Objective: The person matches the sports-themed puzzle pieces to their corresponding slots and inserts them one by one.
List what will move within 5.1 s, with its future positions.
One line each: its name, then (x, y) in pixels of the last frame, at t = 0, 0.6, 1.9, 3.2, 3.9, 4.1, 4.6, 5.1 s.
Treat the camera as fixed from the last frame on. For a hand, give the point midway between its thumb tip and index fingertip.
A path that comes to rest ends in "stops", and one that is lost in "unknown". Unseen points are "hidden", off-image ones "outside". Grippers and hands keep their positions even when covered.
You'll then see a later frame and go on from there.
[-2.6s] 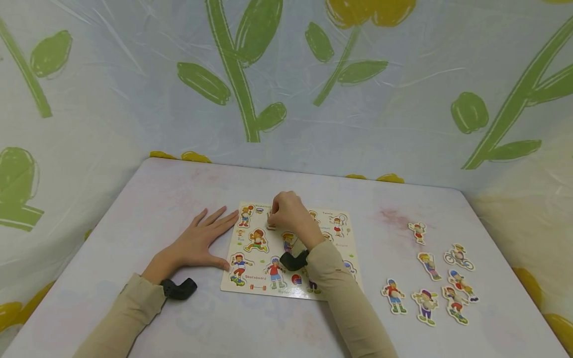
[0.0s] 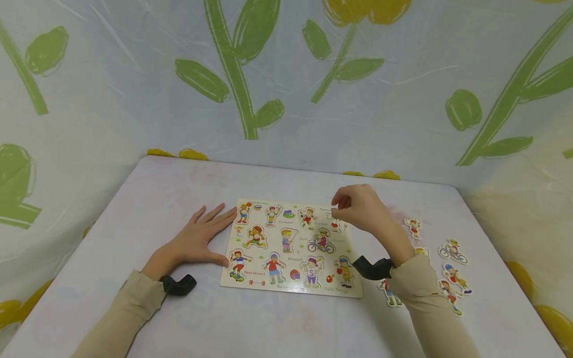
blue-helmeted skater puzzle piece: (388, 293) (388, 293) (389, 290) (344, 261) (311, 255) (302, 254) (281, 259) (273, 267)
right hand: (343, 209) (383, 241) (396, 284) (356, 260) (323, 256) (314, 256) (296, 260) (290, 265)

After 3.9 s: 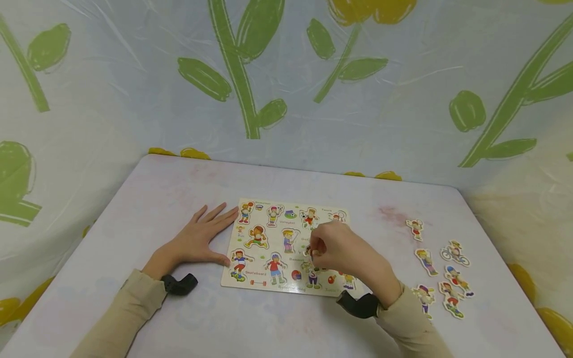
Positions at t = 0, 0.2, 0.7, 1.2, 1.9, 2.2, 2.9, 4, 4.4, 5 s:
blue-helmeted skater puzzle piece: (313, 256) (304, 254) (283, 259) (275, 268) stops
right hand: (325, 257) (317, 257) (298, 260) (292, 265) (287, 269) (286, 269) (285, 270) (287, 270) (286, 270) (294, 260)

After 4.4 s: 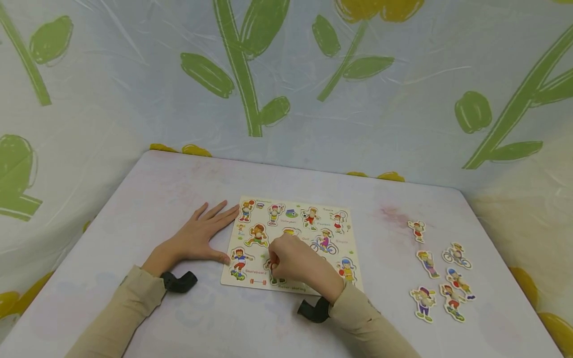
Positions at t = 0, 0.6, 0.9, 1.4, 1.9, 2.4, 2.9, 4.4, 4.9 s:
small red-and-white athlete puzzle piece: (417, 231) (417, 231) (417, 231) (417, 231) (417, 231) (417, 231) (417, 231) (401, 218) (386, 214)
right hand: (287, 269) (295, 259) (315, 249) (350, 228) (403, 207) (431, 219) (427, 230) (409, 218) (396, 215)

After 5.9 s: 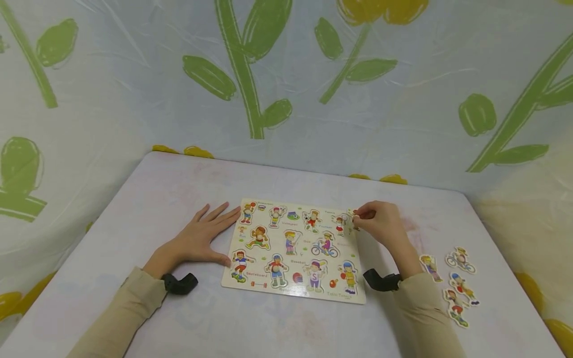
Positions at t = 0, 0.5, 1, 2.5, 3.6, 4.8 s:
small red-and-white athlete puzzle piece: (354, 219) (342, 221) stops
right hand: (366, 218) (354, 220) (351, 222) (349, 223) (421, 238) (440, 266)

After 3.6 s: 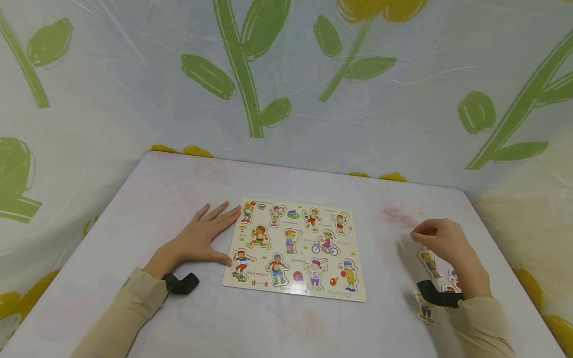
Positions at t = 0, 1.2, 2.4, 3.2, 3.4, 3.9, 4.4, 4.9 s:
golfer puzzle piece: (430, 264) (430, 263) (395, 242) (369, 230) (362, 227) (342, 224) (314, 226) (301, 235)
right hand: (421, 236) (439, 263) (403, 244) (379, 232) (372, 230) (351, 227) (326, 234) (312, 240)

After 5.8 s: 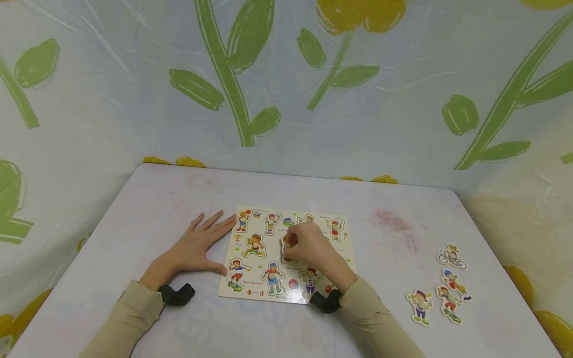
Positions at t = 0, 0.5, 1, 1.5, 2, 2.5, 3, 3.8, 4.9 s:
right hand: (298, 250) (297, 250) (296, 249) (295, 248) (295, 250) (295, 250) (303, 238) (361, 220) (447, 233)

